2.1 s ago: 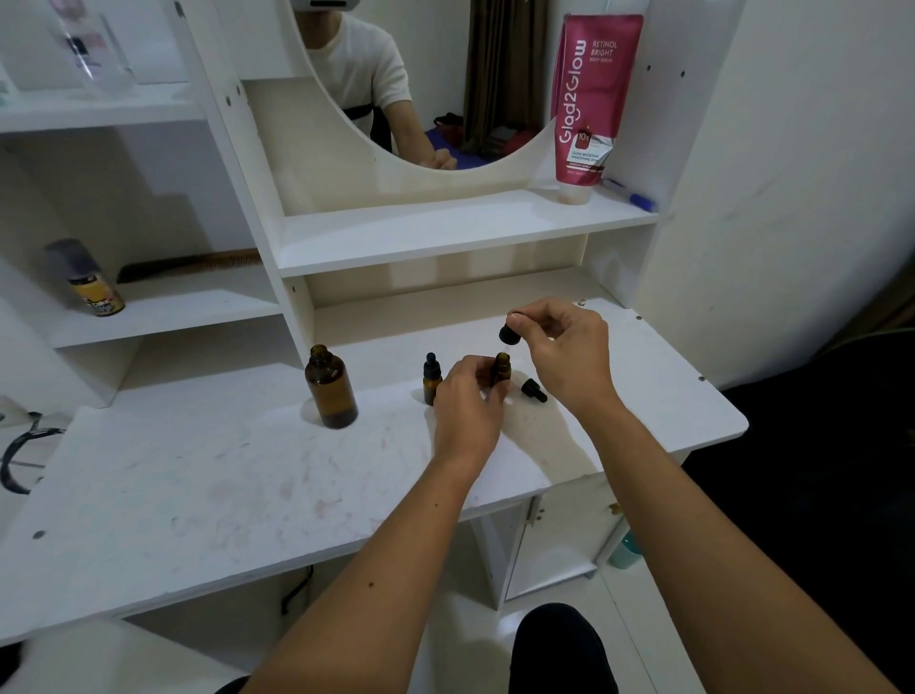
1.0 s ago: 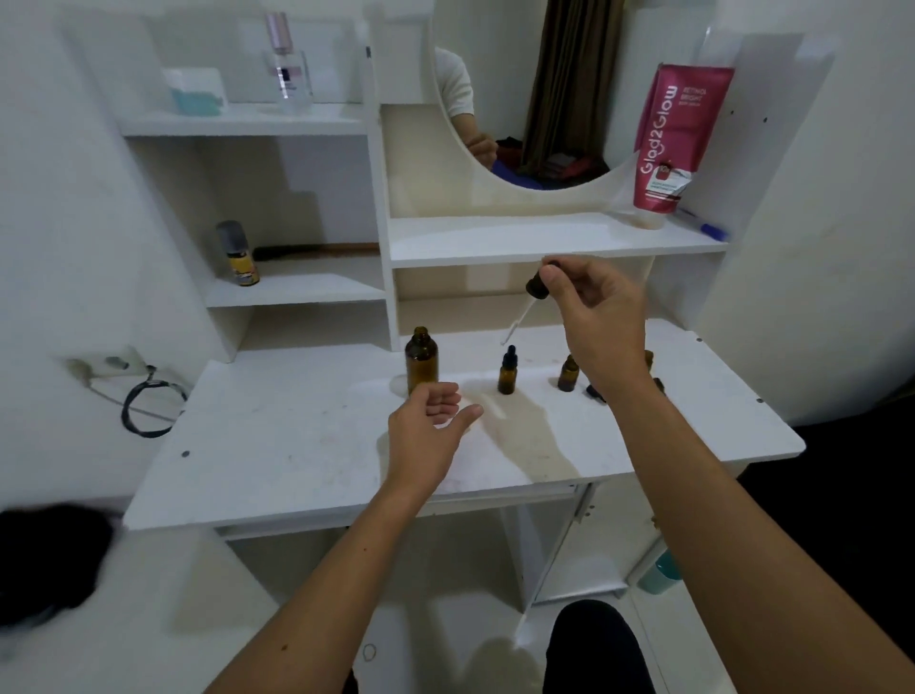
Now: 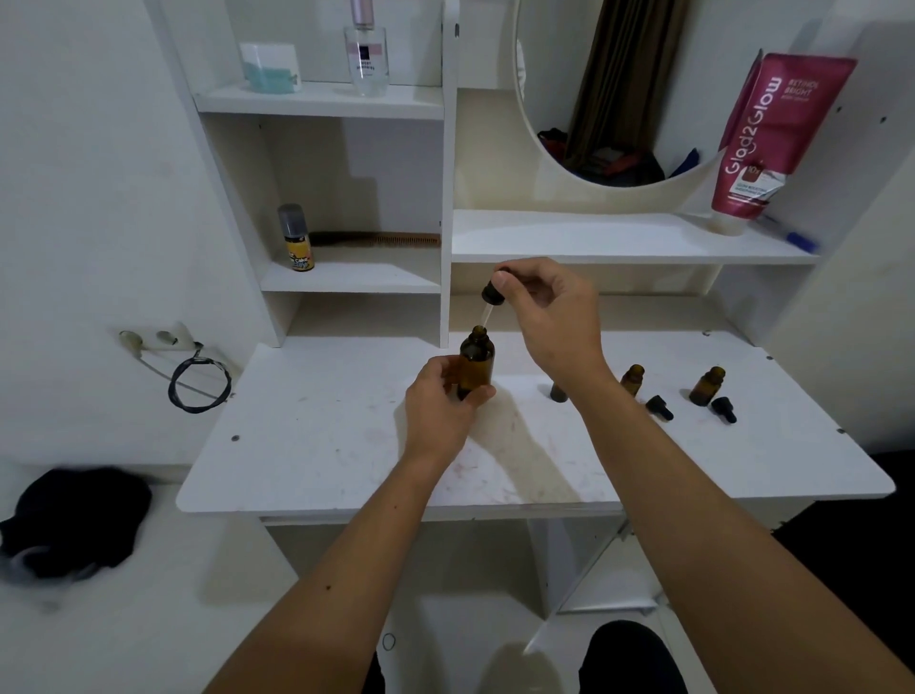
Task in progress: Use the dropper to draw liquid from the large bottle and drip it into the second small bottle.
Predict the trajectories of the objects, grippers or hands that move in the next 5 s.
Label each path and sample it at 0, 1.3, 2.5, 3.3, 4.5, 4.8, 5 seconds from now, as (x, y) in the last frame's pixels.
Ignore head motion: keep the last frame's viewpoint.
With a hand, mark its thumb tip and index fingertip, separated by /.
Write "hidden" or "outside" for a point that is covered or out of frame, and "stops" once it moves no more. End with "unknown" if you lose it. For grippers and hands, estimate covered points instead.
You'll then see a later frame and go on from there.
large glass dropper with black cap: (495, 292) (562, 269) (691, 321) (652, 346) (617, 292) (536, 275) (522, 266)
left hand: (492, 382)/(462, 358) (497, 398)/(448, 373) (643, 394)/(618, 367) (630, 388)/(622, 372) (563, 419)/(548, 395) (484, 391)/(445, 365) (495, 388)/(456, 357)
right hand: (500, 281)/(498, 274) (579, 254)/(576, 242) (713, 311)/(706, 304) (662, 335)/(657, 332) (634, 278)/(630, 267) (550, 261)/(546, 250) (537, 254)/(533, 243)

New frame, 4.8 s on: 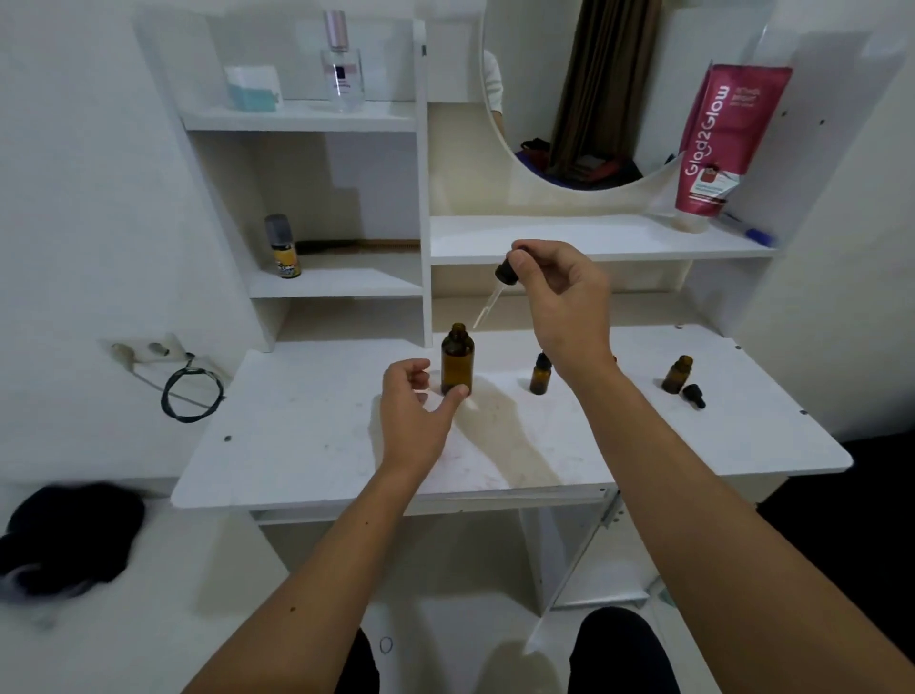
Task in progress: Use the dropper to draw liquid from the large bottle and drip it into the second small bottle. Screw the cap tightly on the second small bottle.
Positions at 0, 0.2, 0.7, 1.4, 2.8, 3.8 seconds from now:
large glass dropper with black cap: (508, 272) (494, 265) (464, 305) (458, 325) stops
small black dropper cap: (633, 395) (633, 395) (633, 395) (633, 395) (664, 364) (609, 358)
left hand: (465, 385)/(428, 362) (476, 382)/(439, 355) (471, 377)/(443, 357) (466, 384)/(428, 364) (611, 382)/(599, 363) (604, 381)/(601, 366)
right hand: (518, 259)/(515, 249) (507, 253)/(503, 243) (470, 295)/(469, 286) (508, 319)/(512, 302) (677, 370)/(675, 357) (615, 356)/(609, 340)

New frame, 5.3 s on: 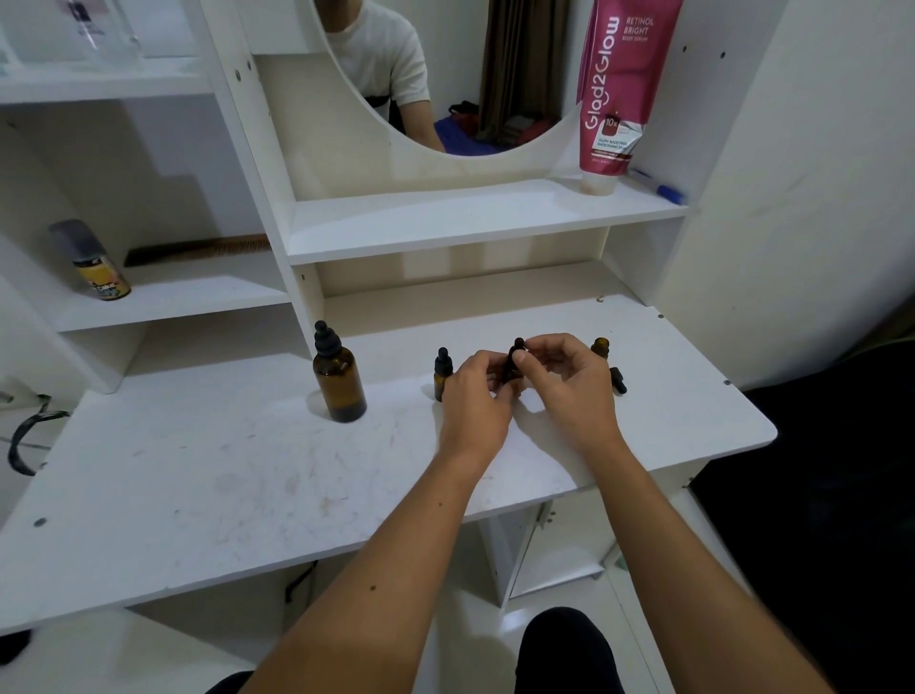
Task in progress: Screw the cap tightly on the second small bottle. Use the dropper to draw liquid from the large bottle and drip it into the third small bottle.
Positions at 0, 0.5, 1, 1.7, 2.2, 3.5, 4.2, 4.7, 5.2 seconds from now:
large glass dropper with black cap: (326, 339) (326, 339) (326, 339) (326, 339) (326, 339) (330, 305) (487, 308) (669, 288) (639, 298)
left hand: (513, 377)/(510, 361) (514, 378)/(509, 361) (512, 376)/(509, 363) (517, 399)/(489, 366) (356, 410)/(319, 389) (359, 397)/(331, 374) (426, 422)/(390, 410) (600, 386)/(576, 350) (594, 362)/(589, 344)
right hand: (523, 358)/(526, 344) (528, 357)/(518, 338) (526, 360)/(523, 348) (523, 361)/(528, 339) (454, 361)/(459, 339) (333, 296)/(335, 286) (499, 301)/(500, 281) (683, 281)/(680, 270) (652, 294)/(647, 285)

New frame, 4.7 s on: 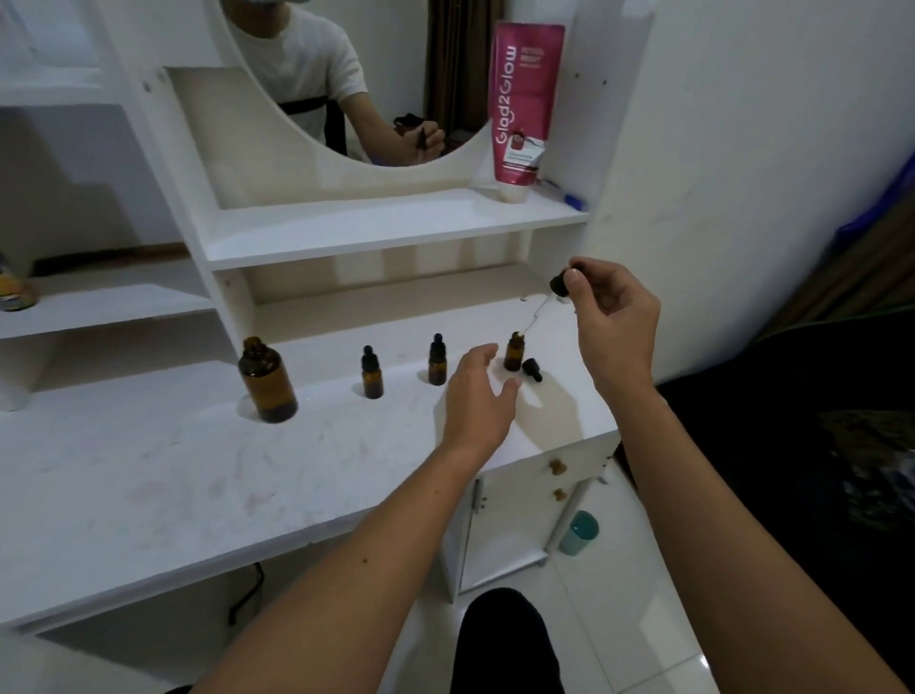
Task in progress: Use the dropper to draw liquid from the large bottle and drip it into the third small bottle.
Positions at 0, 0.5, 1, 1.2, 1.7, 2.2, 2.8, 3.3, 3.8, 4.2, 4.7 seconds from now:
large glass dropper with black cap: (562, 283) (542, 294) (521, 309) (520, 309) (520, 310) (535, 284) (352, 284) (246, 272) (243, 326) (242, 324) (252, 265)
left hand: (515, 375)/(494, 344) (512, 354)/(508, 339) (507, 353)/(505, 339) (507, 352)/(505, 340) (507, 352)/(504, 338) (511, 362)/(495, 336) (354, 419)/(340, 401) (279, 403)/(240, 376) (279, 398)/(253, 379) (282, 399)/(254, 379) (280, 401)/(227, 384)
right hand: (572, 277)/(570, 267) (552, 289)/(549, 282) (526, 300)/(520, 299) (524, 299)/(521, 296) (524, 303)/(522, 296) (542, 276)/(541, 267) (359, 272)/(357, 257) (247, 261)/(249, 247) (241, 312)/(242, 312) (237, 311)/(240, 303) (255, 250)/(254, 237)

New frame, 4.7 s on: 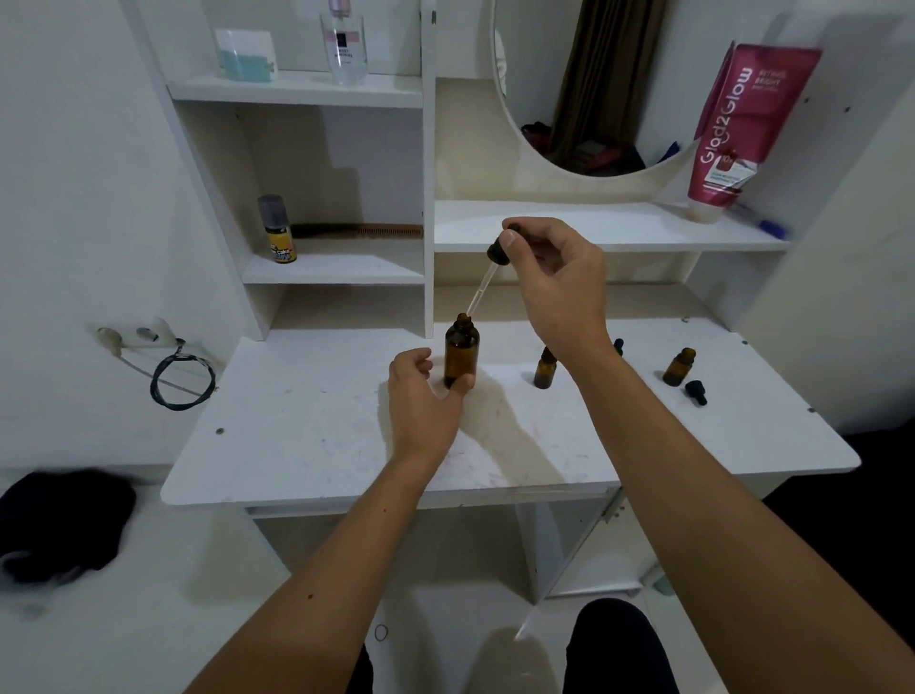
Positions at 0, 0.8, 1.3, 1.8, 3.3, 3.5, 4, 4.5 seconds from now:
large glass dropper with black cap: (500, 252) (759, 306) (753, 304) (708, 329) (652, 271) (571, 269) (495, 257) (463, 308)
left hand: (472, 373)/(428, 350) (682, 402)/(655, 370) (689, 374)/(666, 346) (677, 369)/(672, 356) (580, 397)/(561, 371) (501, 390)/(484, 368) (472, 372)/(441, 342) (473, 371)/(448, 346)
right hand: (511, 239)/(509, 228) (778, 295)/(771, 287) (769, 297)/(763, 290) (715, 319)/(711, 322) (665, 260)/(664, 249) (585, 255)/(580, 247) (507, 246)/(505, 236) (465, 294)/(464, 290)

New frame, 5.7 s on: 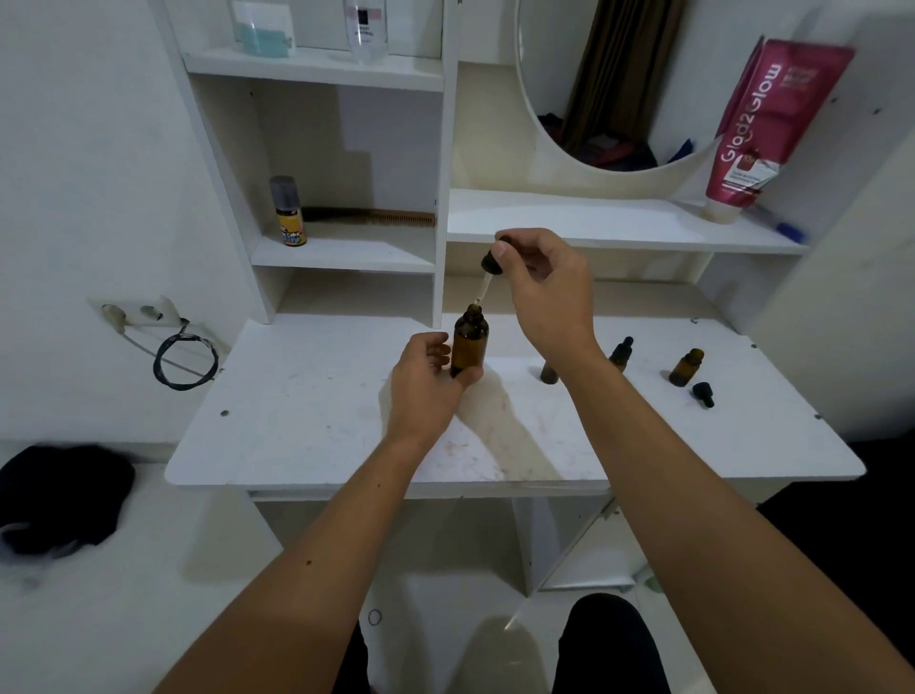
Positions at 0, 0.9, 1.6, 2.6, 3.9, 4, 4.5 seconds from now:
large glass dropper with black cap: (493, 262) (771, 305) (741, 319) (719, 331) (632, 279) (593, 273) (511, 248)
left hand: (482, 366)/(446, 336) (689, 407)/(665, 372) (689, 377)/(678, 355) (682, 372)/(679, 358) (559, 394)/(541, 366) (520, 388)/(502, 360) (485, 363)/(445, 337)
right hand: (502, 250)/(501, 240) (789, 295)/(785, 287) (753, 312)/(749, 308) (730, 322)/(725, 325) (649, 269)/(646, 256) (610, 262)/(606, 252) (524, 236)/(521, 226)

